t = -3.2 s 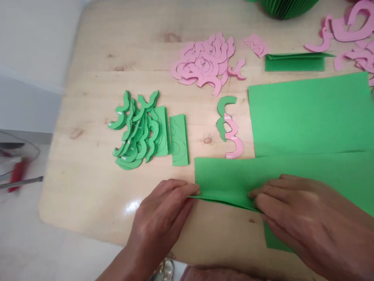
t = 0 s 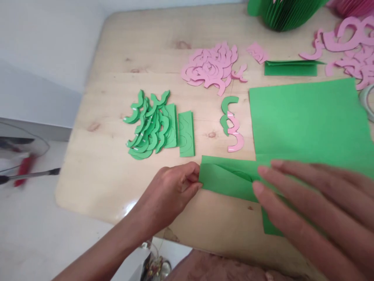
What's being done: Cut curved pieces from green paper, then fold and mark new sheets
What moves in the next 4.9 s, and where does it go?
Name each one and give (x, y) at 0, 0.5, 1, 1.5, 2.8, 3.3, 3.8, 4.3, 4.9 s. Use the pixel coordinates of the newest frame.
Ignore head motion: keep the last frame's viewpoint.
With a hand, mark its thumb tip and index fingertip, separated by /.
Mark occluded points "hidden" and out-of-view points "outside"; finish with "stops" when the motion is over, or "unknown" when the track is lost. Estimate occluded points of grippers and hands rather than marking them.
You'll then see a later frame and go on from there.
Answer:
long folded green paper sheet: (254, 181) (310, 200) (305, 198) (306, 191) (307, 195) (305, 196) (304, 196) (306, 195) (306, 192)
left hand: (195, 183)/(198, 187) (200, 184)/(199, 183) (200, 183)/(206, 165) (199, 183)/(208, 157) (200, 186)/(208, 155) (198, 185)/(208, 154) (200, 185)/(209, 158) stops
right hand: (282, 228)/(252, 194) (251, 225)/(228, 206) (254, 206)/(226, 196) (246, 200)/(224, 191) (233, 165)/(238, 167) (232, 165)/(242, 172) stops

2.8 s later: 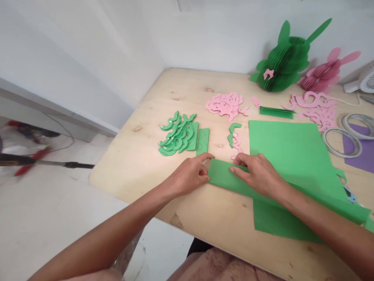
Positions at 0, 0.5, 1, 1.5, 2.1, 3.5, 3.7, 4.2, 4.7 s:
left hand: (207, 179)/(215, 159) (206, 178)/(215, 158) (207, 178)/(215, 161) (207, 178)/(216, 163) (208, 177)/(215, 162) (213, 165)/(211, 172) (214, 165)/(210, 172) (212, 165)/(211, 168) (230, 221)/(233, 196)
right hand: (232, 167)/(236, 169) (232, 167)/(238, 174) stops

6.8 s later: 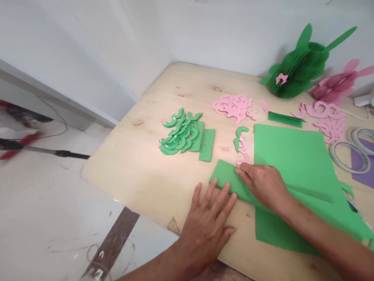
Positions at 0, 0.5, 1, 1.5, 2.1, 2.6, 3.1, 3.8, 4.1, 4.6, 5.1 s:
left hand: (232, 227)/(236, 198) (233, 227)/(236, 197) (232, 226)/(235, 196) (231, 227)/(235, 196) (233, 228)/(235, 196) (233, 226)/(233, 193) (231, 219)/(227, 188) (234, 223)/(231, 190) (226, 221)/(217, 187) (232, 225)/(223, 191) (230, 218)/(227, 187)
right hand: (238, 170)/(243, 177) (238, 170)/(241, 172) (238, 169)/(239, 168) (237, 169)/(241, 169) (237, 168)/(242, 172) stops

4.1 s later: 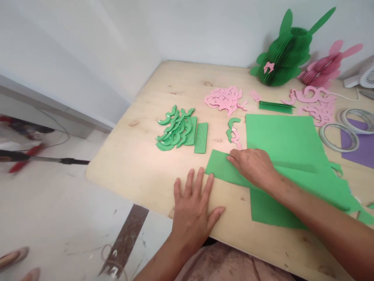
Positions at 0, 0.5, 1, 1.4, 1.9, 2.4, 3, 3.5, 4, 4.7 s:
long folded green paper sheet: (279, 177) (280, 178) (280, 178) (281, 182) (276, 182) (274, 184) (261, 178) (261, 177) (259, 178) (267, 182)
left hand: (222, 205)/(213, 176) (228, 208)/(219, 179) (226, 203)/(221, 175) (224, 201)/(221, 175) (222, 201)/(224, 176) (219, 200)/(225, 179) (213, 198)/(223, 177) unknown
right hand: (230, 157)/(236, 162) (231, 158)/(236, 160) (230, 158)/(235, 161) (236, 159)/(241, 160) outside/(348, 193) (334, 200)/(346, 224) (323, 197)/(321, 210) (325, 197)/(324, 206) (323, 198)/(326, 196) (331, 208)/(329, 198)

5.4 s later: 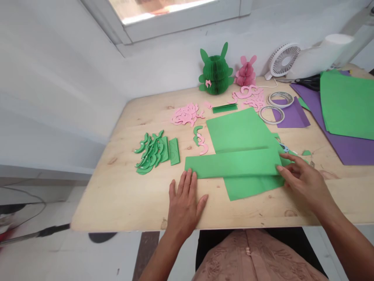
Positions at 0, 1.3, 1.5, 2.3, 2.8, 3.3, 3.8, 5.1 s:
left hand: (203, 195)/(196, 174) (201, 195)/(197, 175) (201, 195)/(197, 175) (203, 195)/(197, 174) (204, 196)/(197, 176) (204, 196)/(196, 177) (202, 197)/(191, 178) (211, 201)/(203, 179)
right hand: (277, 167)/(279, 157) (276, 164)/(279, 175) (277, 164)/(278, 174) (279, 166)/(279, 171) stops

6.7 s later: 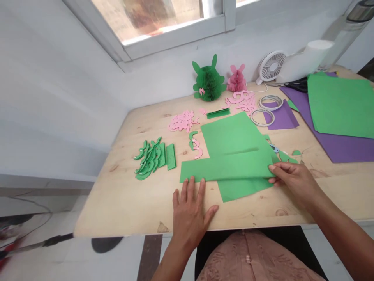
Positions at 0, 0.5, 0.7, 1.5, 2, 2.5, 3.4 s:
left hand: (212, 204)/(204, 181) (216, 204)/(209, 181) (219, 203)/(213, 181) (217, 201)/(203, 180) (217, 201)/(203, 180) (219, 202)/(208, 180) (214, 200)/(207, 180)

